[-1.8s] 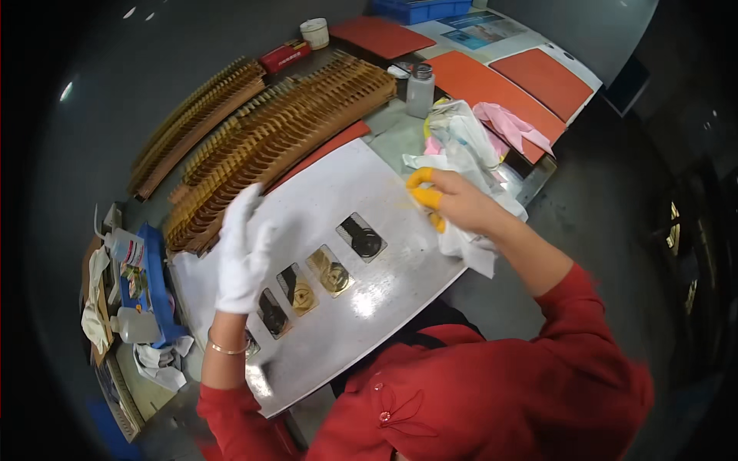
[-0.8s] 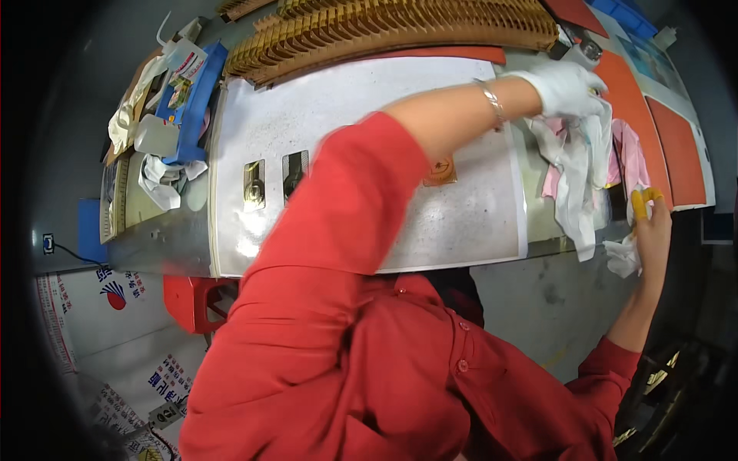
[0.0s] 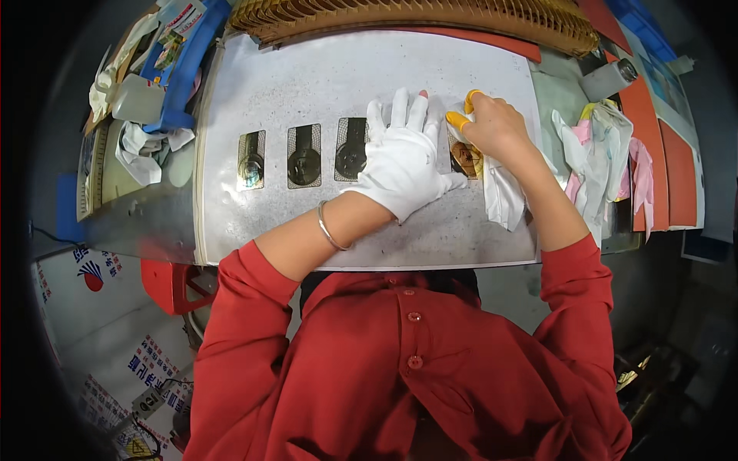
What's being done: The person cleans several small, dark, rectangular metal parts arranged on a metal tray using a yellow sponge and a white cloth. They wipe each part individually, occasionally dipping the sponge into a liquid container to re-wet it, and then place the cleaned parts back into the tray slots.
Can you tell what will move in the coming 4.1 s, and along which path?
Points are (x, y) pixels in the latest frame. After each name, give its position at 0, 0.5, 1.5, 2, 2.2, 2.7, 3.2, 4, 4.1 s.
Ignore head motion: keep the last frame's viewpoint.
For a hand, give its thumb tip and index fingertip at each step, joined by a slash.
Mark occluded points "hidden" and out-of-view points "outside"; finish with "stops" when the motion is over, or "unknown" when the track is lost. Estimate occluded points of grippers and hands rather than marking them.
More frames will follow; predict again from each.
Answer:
white wiping cloth wrapped around a grey pad: (500, 190) (500, 216) (463, 279) (451, 270) (461, 217) (448, 204) (447, 241) (405, 176) (403, 179)
left hand: (455, 176)/(433, 110) (454, 177)/(445, 111) (473, 269)/(465, 186) (442, 259)/(420, 192) (390, 194)/(375, 115) (395, 177)/(382, 108) (399, 191)/(391, 115) (348, 176)/(336, 108) (349, 174)/(336, 107)
right hand: (462, 122)/(473, 112) (456, 151)/(478, 146) (474, 210)/(456, 204) (437, 203)/(437, 190) (423, 143)/(434, 133) (403, 134)/(421, 125) (405, 172)/(426, 168) (360, 112)/(380, 104) (360, 113)/(379, 105)

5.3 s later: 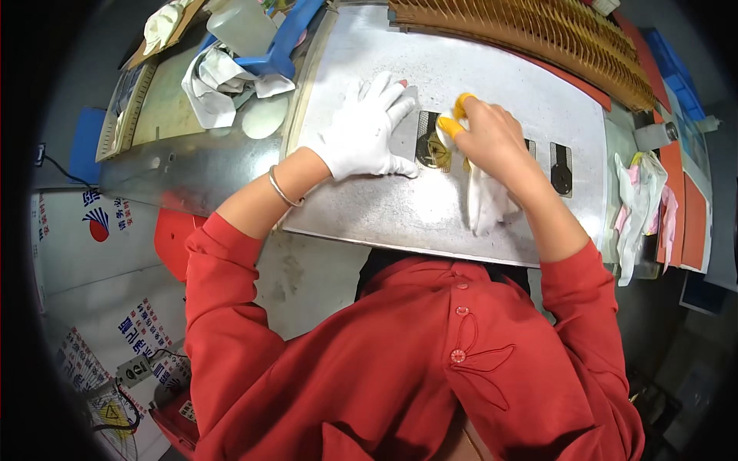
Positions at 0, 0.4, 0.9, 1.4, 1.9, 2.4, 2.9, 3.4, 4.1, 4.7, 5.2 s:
white wiping cloth wrapped around a grey pad: (485, 196) (463, 190) (462, 242) (427, 174) (409, 199) (429, 249) (502, 274) (540, 292) (540, 240) (549, 253) (561, 271)
small dark-gold rectangular metal plate: (372, 129) (372, 129) (372, 129) (372, 129) (372, 129) (372, 129) (370, 126) hidden hidden (394, 130) (378, 94)
left hand: (412, 165)/(410, 96) (417, 165)/(418, 102) (407, 183)/(425, 104) (362, 168)/(354, 97) (362, 161)/(364, 98) (348, 170)/(363, 94) (362, 153)/(380, 90) (449, 161)/(472, 111) (497, 171)/(515, 125) (399, 156)/(398, 97) (385, 121)/(376, 40)
right hand: (447, 126)/(464, 123) (432, 123)/(447, 118) (427, 176)/(442, 173) (383, 115)/(400, 108) (369, 133)/(379, 130) (371, 199)/(387, 189) (487, 247)/(490, 238) (558, 242)/(560, 238) (578, 195)/(579, 198) (571, 219)/(572, 210) (593, 240)/(594, 236)

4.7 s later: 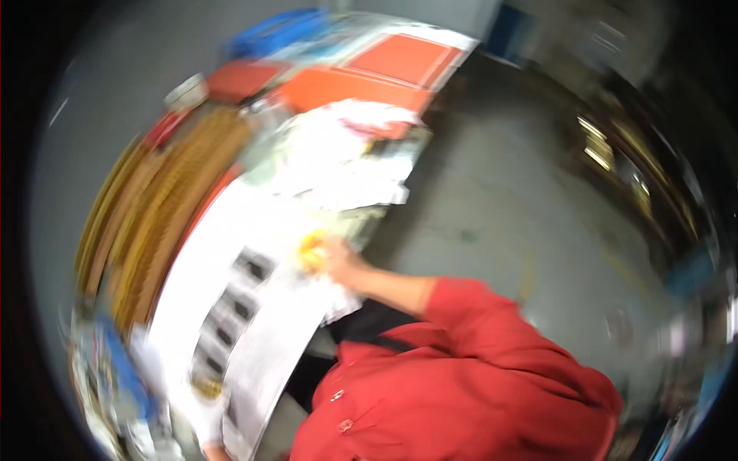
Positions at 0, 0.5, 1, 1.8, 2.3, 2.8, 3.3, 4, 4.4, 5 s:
white wiping cloth wrapped around a grey pad: (334, 294) (361, 281) (370, 281) (369, 277) (370, 279) (371, 285) (363, 294) (359, 287) stops
small dark-gold rectangular metal plate: (209, 378) (174, 388) hidden hidden hidden hidden hidden hidden hidden hidden
small dark-gold rectangular metal plate: (218, 337) (218, 337) (218, 337) (218, 337) (231, 366) hidden hidden hidden hidden hidden
small dark-gold rectangular metal plate: (235, 307) (235, 307) (235, 307) (235, 307) (235, 307) (235, 307) (235, 307) (236, 334) (240, 332) (244, 329)
left hand: (228, 382)/(191, 362) (192, 391)/(147, 370) (122, 297)/(105, 257) (232, 380)/(186, 346) (241, 376)/(204, 351) (118, 290)/(96, 259) (112, 281)/(94, 264) (247, 351)/(207, 321) (230, 353)/(213, 322) (254, 340)/(211, 319)
right hand: (308, 264)/(302, 258) (338, 239)/(337, 235) (355, 238)/(353, 234) (345, 229)/(342, 227) (347, 232)/(344, 226) (351, 239)/(350, 233) (345, 242)/(343, 234) (338, 241)/(335, 236) stops

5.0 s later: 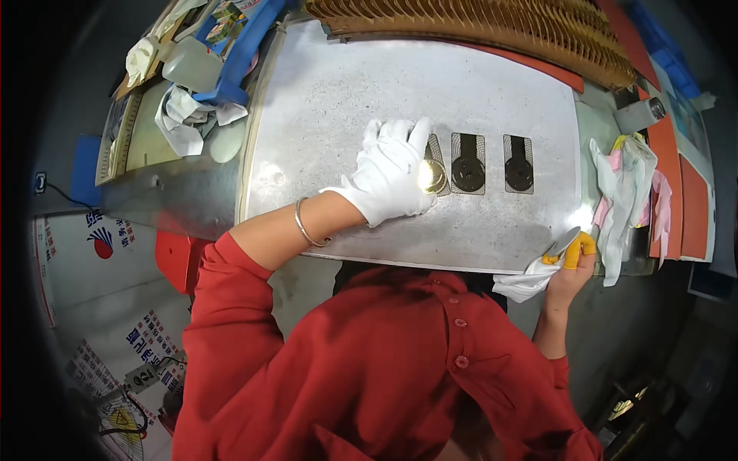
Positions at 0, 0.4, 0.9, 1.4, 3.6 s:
small dark-gold rectangular metal plate: (434, 167) (420, 141) hidden hidden hidden
left hand: (430, 188)/(429, 123) (416, 151)/(408, 88) outside (444, 98)/(434, 31) (499, 160)/(508, 95)

